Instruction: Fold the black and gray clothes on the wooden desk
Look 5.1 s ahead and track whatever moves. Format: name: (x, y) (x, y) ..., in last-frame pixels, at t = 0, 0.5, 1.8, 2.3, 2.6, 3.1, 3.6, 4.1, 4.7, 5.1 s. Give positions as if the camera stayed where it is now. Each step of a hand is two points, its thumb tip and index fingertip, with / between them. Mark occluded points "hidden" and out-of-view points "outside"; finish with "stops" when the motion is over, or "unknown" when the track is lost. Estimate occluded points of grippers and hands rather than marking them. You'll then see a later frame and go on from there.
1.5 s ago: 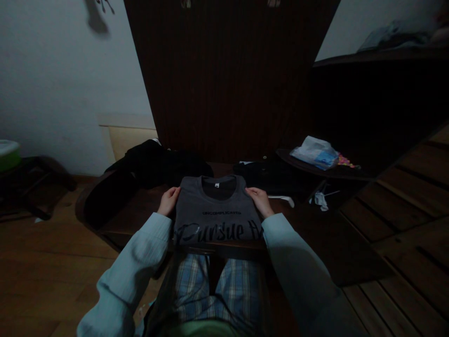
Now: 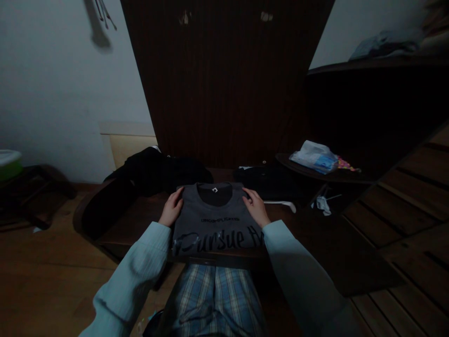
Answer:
left hand: (183, 200)/(183, 188) (180, 208)/(175, 198) (181, 212)/(179, 196) (179, 212)/(183, 212) (179, 211)/(182, 212) (179, 215)/(182, 207) (179, 240)/(182, 214) (181, 240)/(186, 225) (178, 240)/(177, 231) (179, 241)/(177, 223)
right hand: (244, 197)/(241, 190) (249, 211)/(248, 206) (252, 215)/(246, 202) (252, 214)/(247, 201) (251, 214)/(247, 200) (253, 212)/(251, 203) (256, 228)/(255, 229) (256, 233)/(251, 228) (258, 230)/(254, 222) (259, 231)/(256, 220)

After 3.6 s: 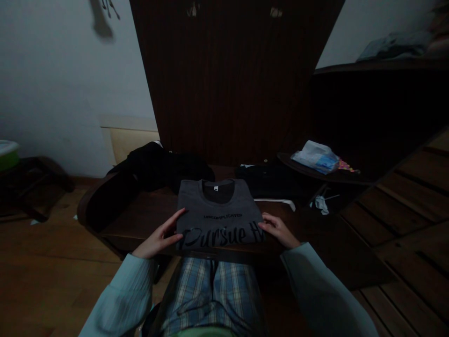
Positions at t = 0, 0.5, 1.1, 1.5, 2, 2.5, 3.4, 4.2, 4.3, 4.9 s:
left hand: (182, 234)/(184, 209) (184, 234)/(188, 219) (181, 234)/(179, 225) (182, 235)/(180, 217) (185, 245)/(188, 237) (183, 243)/(182, 242) (180, 238)/(173, 252) (182, 231)/(177, 232) (181, 231)/(176, 225) (185, 190)/(185, 182)
right hand: (258, 224)/(256, 226) (258, 230)/(252, 224) (259, 226)/(255, 218) (260, 227)/(257, 217) (260, 242)/(255, 233) (262, 234)/(258, 230) (262, 222)/(266, 232) (252, 210)/(257, 210) (252, 212)/(255, 212) (248, 190)/(244, 190)

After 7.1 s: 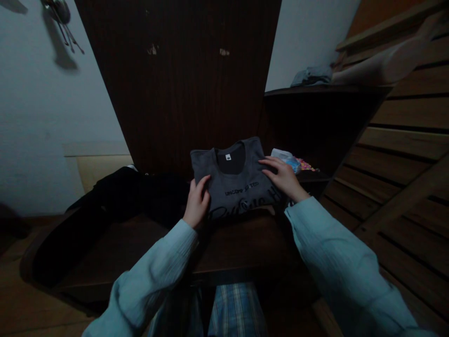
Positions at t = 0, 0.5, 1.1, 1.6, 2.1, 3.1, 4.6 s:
gray T-shirt with black lettering: (236, 183) (246, 184) (244, 191) (241, 190) (242, 190) (247, 190) (247, 190)
black shirt: (133, 197) (133, 197) (133, 197) (133, 197) (133, 197) (142, 196) (158, 204)
left hand: (205, 191)/(210, 177) (227, 189)/(228, 179) (227, 195)/(225, 189) (226, 196)/(225, 191) (224, 196)/(224, 191) (169, 207)/(168, 208) (116, 213)/(120, 210)
right hand: (263, 170)/(258, 163) (270, 176)/(263, 171) (259, 183)/(248, 177) (256, 184)/(250, 179) (239, 183)/(239, 183) (219, 193)/(213, 193) (213, 203)/(213, 200)

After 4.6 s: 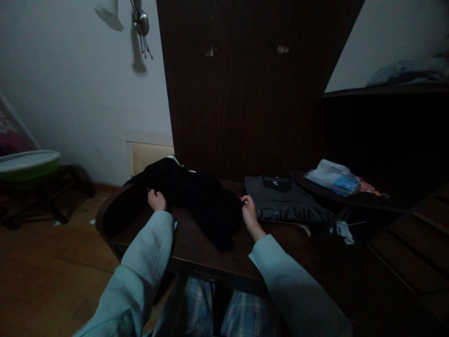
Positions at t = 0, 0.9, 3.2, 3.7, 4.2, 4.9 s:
black shirt: (193, 194) (197, 189) (204, 205) (205, 210) (210, 205) (213, 242)
left hand: (156, 193)/(160, 192) (176, 196)/(176, 198) unknown
right hand: (242, 205)/(242, 202) (239, 204)/(241, 197) (230, 210)/(231, 202) (216, 223)/(224, 201) (227, 206)/(227, 197) (232, 214)/(225, 199)

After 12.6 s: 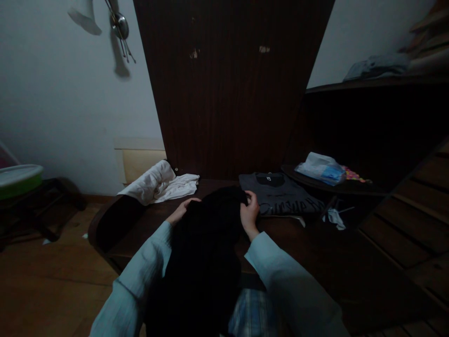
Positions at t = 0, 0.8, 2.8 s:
black shirt: (202, 258) (213, 255) (206, 259)
right hand: (244, 201)/(244, 193) (274, 194)/(276, 197) (244, 197)/(242, 194)

